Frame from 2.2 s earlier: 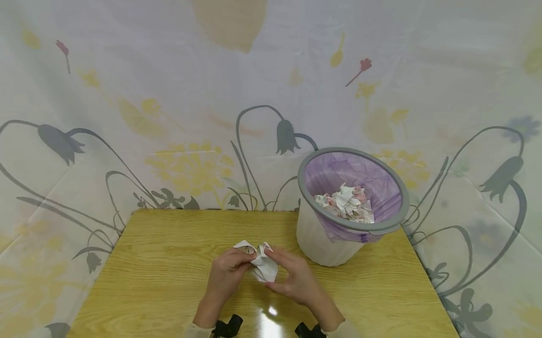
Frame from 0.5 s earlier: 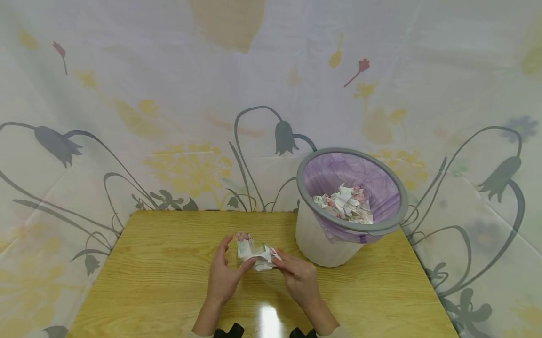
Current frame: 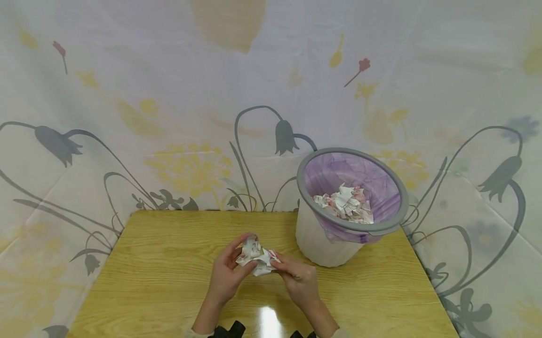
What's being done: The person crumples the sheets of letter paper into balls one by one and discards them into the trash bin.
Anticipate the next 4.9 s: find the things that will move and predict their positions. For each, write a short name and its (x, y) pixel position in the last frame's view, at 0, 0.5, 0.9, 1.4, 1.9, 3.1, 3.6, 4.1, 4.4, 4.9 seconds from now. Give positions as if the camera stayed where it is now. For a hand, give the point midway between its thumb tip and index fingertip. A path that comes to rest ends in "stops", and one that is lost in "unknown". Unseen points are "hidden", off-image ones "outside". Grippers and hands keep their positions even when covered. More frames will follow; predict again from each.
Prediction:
crumpled white patterned letter paper: (257, 256) (259, 262) (262, 261) (267, 265) (264, 271) (266, 262) (270, 259) (270, 264) (269, 270) (268, 269)
left hand: (255, 247) (270, 263) (272, 261) (267, 263) (263, 266) (265, 256) (252, 257) (256, 261) (263, 264) (270, 264)
right hand: (275, 264) (273, 264) (275, 266) (268, 264) (274, 268) (269, 264) (284, 258) (281, 257) (276, 263) (271, 265)

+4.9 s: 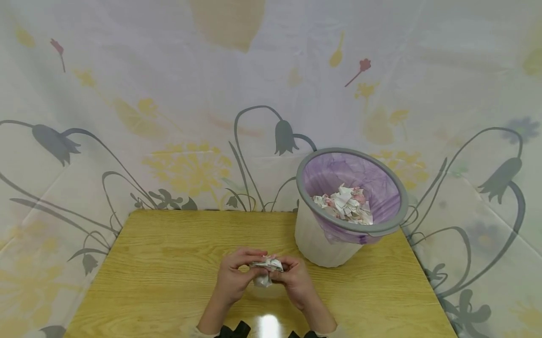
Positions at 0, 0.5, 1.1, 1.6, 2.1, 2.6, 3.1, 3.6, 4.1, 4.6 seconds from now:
crumpled white patterned letter paper: (267, 269) (266, 266) (270, 261) (270, 260) (269, 261) (269, 260) (271, 254) (267, 254) (267, 261) (265, 256)
left hand: (269, 265) (266, 254) (266, 252) (275, 270) (275, 270) (277, 269) (274, 258) (269, 257) (269, 264) (268, 254)
right hand: (270, 266) (273, 259) (277, 256) (279, 250) (278, 251) (278, 251) (276, 250) (275, 251) (272, 261) (273, 257)

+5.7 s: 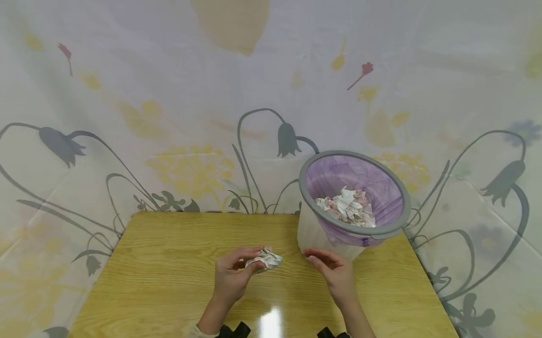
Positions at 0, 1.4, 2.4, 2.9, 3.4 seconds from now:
crumpled white patterned letter paper: (265, 259) (258, 259) (270, 213) (303, 192) (332, 176)
left hand: (264, 259) (259, 257) (270, 212) (304, 190) (336, 177)
right hand: (311, 254) (415, 216) (402, 212) stops

